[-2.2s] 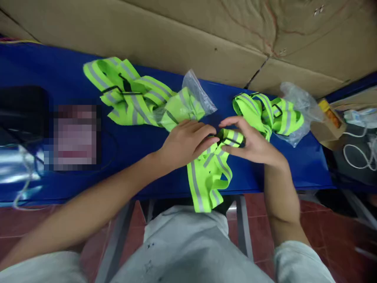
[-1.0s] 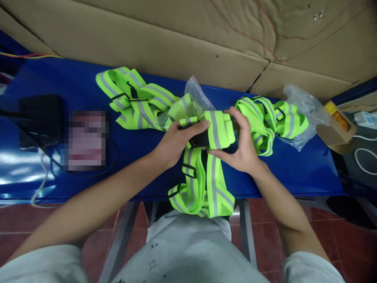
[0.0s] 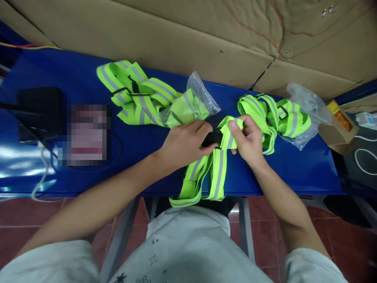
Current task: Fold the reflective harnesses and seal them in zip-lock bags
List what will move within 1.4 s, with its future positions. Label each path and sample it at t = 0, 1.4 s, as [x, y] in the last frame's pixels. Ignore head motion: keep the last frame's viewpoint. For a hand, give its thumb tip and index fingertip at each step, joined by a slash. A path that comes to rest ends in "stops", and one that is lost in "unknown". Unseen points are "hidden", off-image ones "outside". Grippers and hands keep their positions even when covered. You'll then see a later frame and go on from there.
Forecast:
neon yellow reflective harness: [210, 161] [205, 171]
right hand: [230, 121]/[235, 128] [213, 155]/[216, 142]

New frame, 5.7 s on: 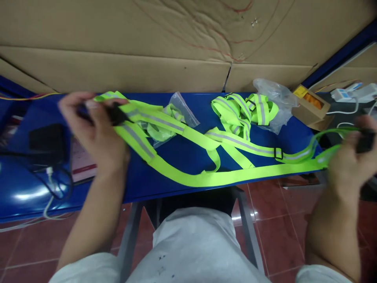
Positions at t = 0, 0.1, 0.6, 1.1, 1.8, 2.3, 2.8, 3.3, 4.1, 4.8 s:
neon yellow reflective harness: [209, 149] [213, 151] [218, 156] [214, 163] [202, 151] [195, 148] [184, 95] [190, 94] [186, 102] [210, 64]
left hand: [176, 121]/[177, 102] [191, 129]/[194, 112] [193, 139]/[192, 110] [191, 138]/[200, 116] [203, 152]/[196, 106] [192, 142]/[188, 106] outside [190, 32]/[198, 41] [199, 62]/[198, 34] [222, 95]/[232, 90]
right hand: [349, 136]/[359, 118] [293, 131]/[299, 111] [207, 136]/[195, 117] [203, 140]/[193, 124] [206, 135]/[206, 104] [206, 144]/[196, 111] [213, 73]/[207, 52] outside/[197, 14] [206, 57]/[182, 26] [240, 4]/outside

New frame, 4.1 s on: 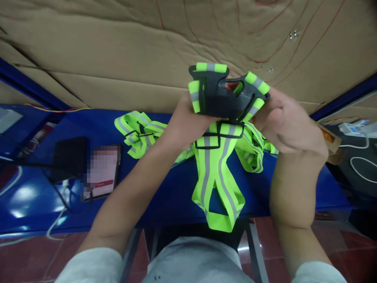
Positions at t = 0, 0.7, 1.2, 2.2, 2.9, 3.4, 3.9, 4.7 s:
neon yellow reflective harness: [221, 141] [250, 117] [230, 134] [221, 118] [239, 105] [243, 79] [217, 122] [246, 92]
left hand: [236, 110]/[236, 88] [258, 141]/[267, 138] [253, 91]/[261, 124] [229, 63]/[266, 85] [239, 105]/[256, 96] [237, 118]/[261, 111] [224, 87]/[242, 93] [240, 125]/[247, 119]
right hand: [257, 121]/[230, 88] [286, 84]/[296, 47] [257, 158]/[238, 110] [250, 105]/[240, 71] [252, 101]/[254, 79] [262, 92]/[275, 49] [243, 116]/[226, 89] [252, 82]/[259, 69]

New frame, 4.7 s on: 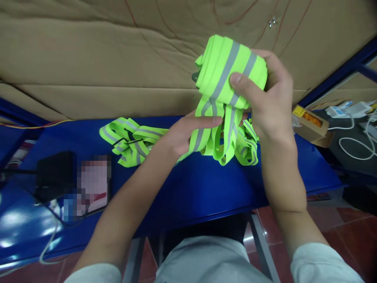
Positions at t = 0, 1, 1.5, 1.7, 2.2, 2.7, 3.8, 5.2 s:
neon yellow reflective harness: [230, 86] [306, 40] [298, 41] [321, 37] [295, 38] [234, 69] [253, 60] [233, 81]
left hand: [227, 121]/[234, 114] [231, 142]/[233, 132] [230, 127]/[225, 129] [236, 134]/[230, 139] [227, 156]/[237, 121] [228, 137]/[226, 106] [244, 138]/[243, 139] [220, 84]/[233, 93]
right hand: [233, 75]/[240, 60] [325, 26]/outside [323, 26]/outside unknown

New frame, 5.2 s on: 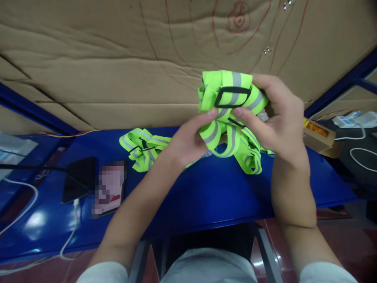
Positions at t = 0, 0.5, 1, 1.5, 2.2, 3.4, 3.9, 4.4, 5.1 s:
neon yellow reflective harness: [230, 102] [197, 116] [189, 105] [228, 83] [217, 97] [251, 96] [251, 95] [240, 100] [223, 105]
left hand: [220, 105]/[231, 110] [178, 83]/[203, 95] [151, 70]/[196, 79] [230, 109]/[226, 87] [226, 106]/[226, 87] [236, 132]/[224, 134] [234, 127]/[226, 103] [240, 138]/[232, 100] [236, 130]/[216, 101]
right hand: [234, 118]/[237, 83] [206, 135]/[193, 104] [185, 157]/[204, 92] [250, 92]/[244, 77] [253, 91]/[230, 86] [274, 68]/[258, 70] [276, 73]/[264, 69] [268, 85]/[251, 73] [224, 96]/[231, 97]

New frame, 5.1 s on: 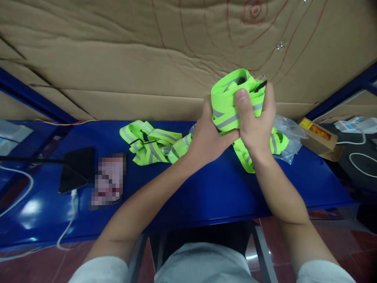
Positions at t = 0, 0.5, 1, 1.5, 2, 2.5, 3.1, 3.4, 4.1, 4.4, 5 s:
neon yellow reflective harness: [234, 101] [269, 92] [298, 129] [304, 128] [301, 129] [249, 151] [239, 153] [233, 155] [229, 157] [237, 152] [224, 155]
empty clear zip-lock bag: [290, 128] [290, 128] [290, 128] [290, 128] [297, 119] [221, 155] [209, 163] [205, 165] [197, 168] [199, 168] [191, 171]
left hand: [244, 128]/[226, 96] [253, 126]/[244, 87] [213, 138]/[222, 133] [275, 124]/[278, 115] [268, 120]/[267, 115] [207, 168]/[206, 168] [209, 178]/[210, 161] [217, 183]/[221, 155] [220, 179]/[224, 154] [223, 177]/[226, 152] [215, 169]/[214, 144]
right hand: [239, 89]/[243, 92] [310, 54]/[279, 70] [320, 114]/[304, 119] [337, 118]/[313, 121] [331, 118]/[310, 121] [254, 130]/[252, 132] [235, 139]/[241, 140] [227, 148]/[235, 142] [229, 148]/[232, 145] [246, 142]/[243, 138] [215, 165]/[228, 139]

